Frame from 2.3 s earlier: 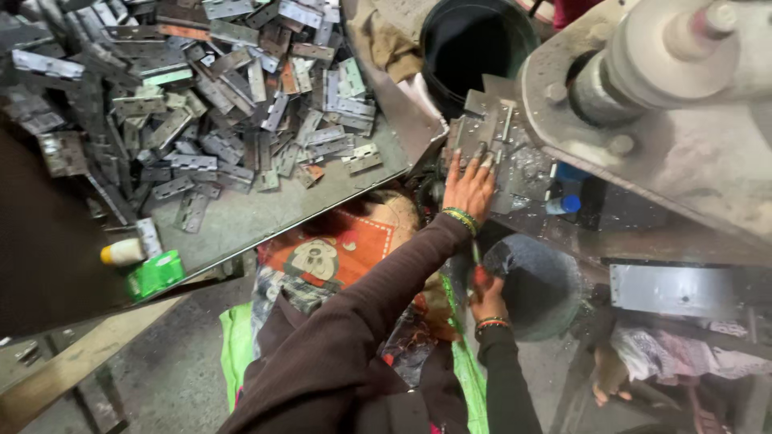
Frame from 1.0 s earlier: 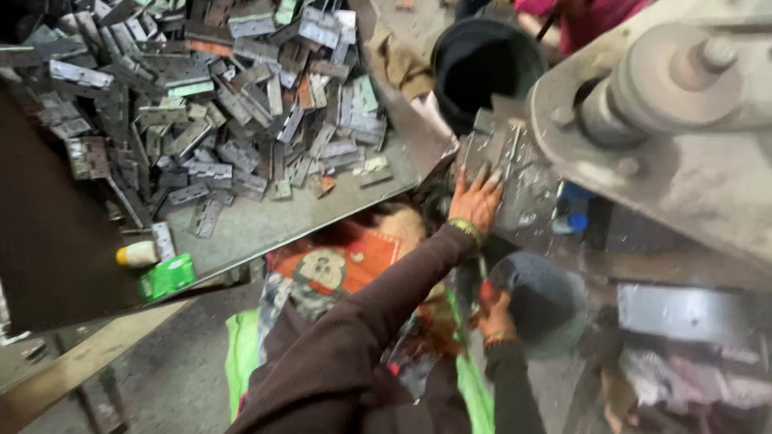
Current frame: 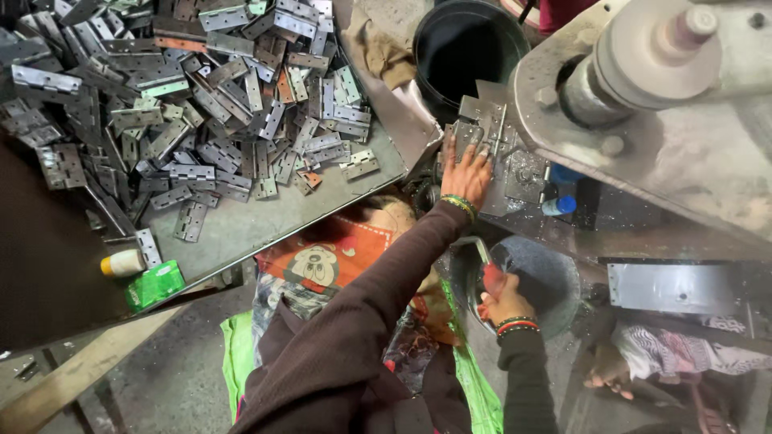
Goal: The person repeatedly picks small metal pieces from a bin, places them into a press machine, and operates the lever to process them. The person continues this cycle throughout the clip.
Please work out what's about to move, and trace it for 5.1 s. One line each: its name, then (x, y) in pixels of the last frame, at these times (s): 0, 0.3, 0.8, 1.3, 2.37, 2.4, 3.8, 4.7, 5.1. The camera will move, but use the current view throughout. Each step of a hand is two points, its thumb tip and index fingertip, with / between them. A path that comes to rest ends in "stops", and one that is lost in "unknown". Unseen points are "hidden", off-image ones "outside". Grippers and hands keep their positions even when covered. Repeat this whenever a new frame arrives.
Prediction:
grey metal hinge: (481, 147) (483, 137) (494, 122) (474, 186) (485, 173) (484, 167) (485, 160) (487, 156) hidden
left hand: (480, 176)/(492, 155) (484, 172)/(492, 153) (485, 154)/(500, 137) (482, 224)/(485, 195) (486, 212)/(491, 180) (487, 208)/(490, 179) (486, 189)/(491, 170) (481, 187)/(490, 175) (484, 196)/(489, 172)
right hand: (485, 300)/(503, 281) (469, 297)/(495, 274) (469, 295)/(493, 270) (484, 299)/(501, 286) (488, 300)/(512, 284) (488, 300)/(511, 284) (471, 298)/(494, 281) stops

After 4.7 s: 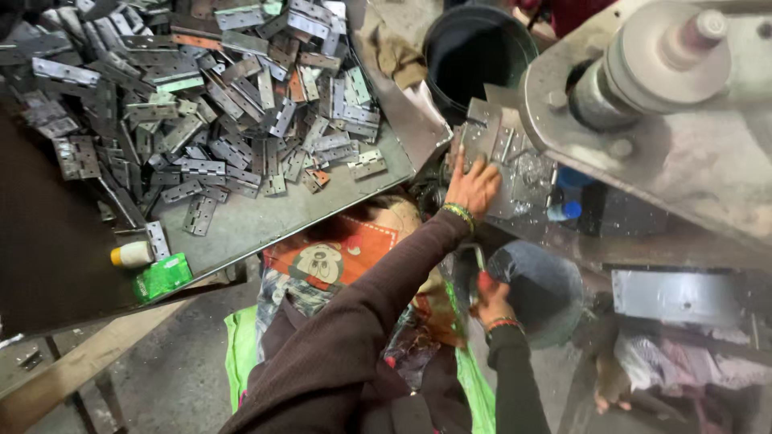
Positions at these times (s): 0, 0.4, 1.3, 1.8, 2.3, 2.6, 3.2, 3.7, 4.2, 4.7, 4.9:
pale steel hinge: (368, 164) (368, 164) (361, 154) (378, 184) (470, 182) (472, 181) (482, 171) (490, 173) (486, 170) stops
left hand: (483, 185)/(492, 173) (486, 195)/(491, 170) (369, 165)/(368, 158) (384, 198)/(383, 189) (471, 197)/(468, 174) (468, 193)/(473, 171) (483, 199)/(488, 173) (499, 199)/(495, 174) (492, 195)/(491, 181) stops
right hand: (471, 299)/(496, 277) (472, 297)/(495, 281) (474, 300)/(498, 285) (474, 301)/(495, 286) (472, 300)/(495, 280) (476, 298)/(496, 280) (481, 295)/(504, 286) (481, 295)/(501, 288) (482, 297)/(506, 284) (474, 295)/(498, 276) (487, 304)/(507, 284)

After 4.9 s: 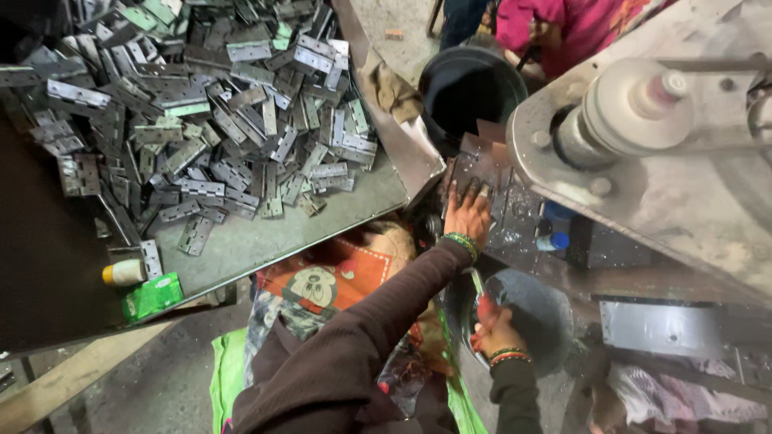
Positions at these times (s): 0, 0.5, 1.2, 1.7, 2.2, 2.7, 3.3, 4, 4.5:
pale steel hinge: (481, 193) (481, 190) (482, 183) (483, 186) (482, 183) (480, 191) (486, 185) (489, 163) (478, 223)
left hand: (484, 221)/(486, 204) (484, 219)/(487, 203) (479, 216)/(489, 195) (481, 214)/(491, 192) (480, 214)/(488, 192) (479, 214)/(487, 192) (484, 208)/(493, 189) (484, 188)/(501, 167) (484, 254)/(488, 238)

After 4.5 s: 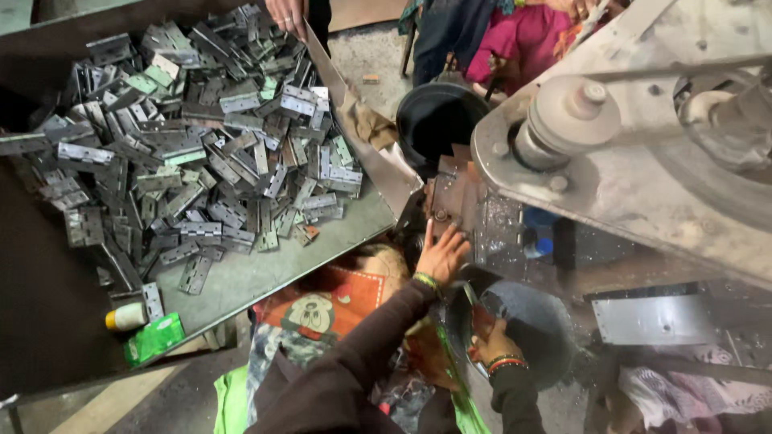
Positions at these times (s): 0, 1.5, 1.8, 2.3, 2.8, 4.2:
pale steel hinge: (457, 234) (460, 209) (459, 208) (459, 205) (456, 198) hidden
left hand: (467, 263)/(469, 247) (468, 230)/(467, 218) (463, 234)/(465, 219) (462, 229)/(466, 218) (463, 221)/(464, 206) (353, 230)/(357, 218)
right hand: (477, 340)/(497, 326) (470, 337)/(486, 319) (479, 336)/(495, 324) (470, 337)/(487, 320) (463, 336)/(483, 315) (467, 337)/(490, 319)

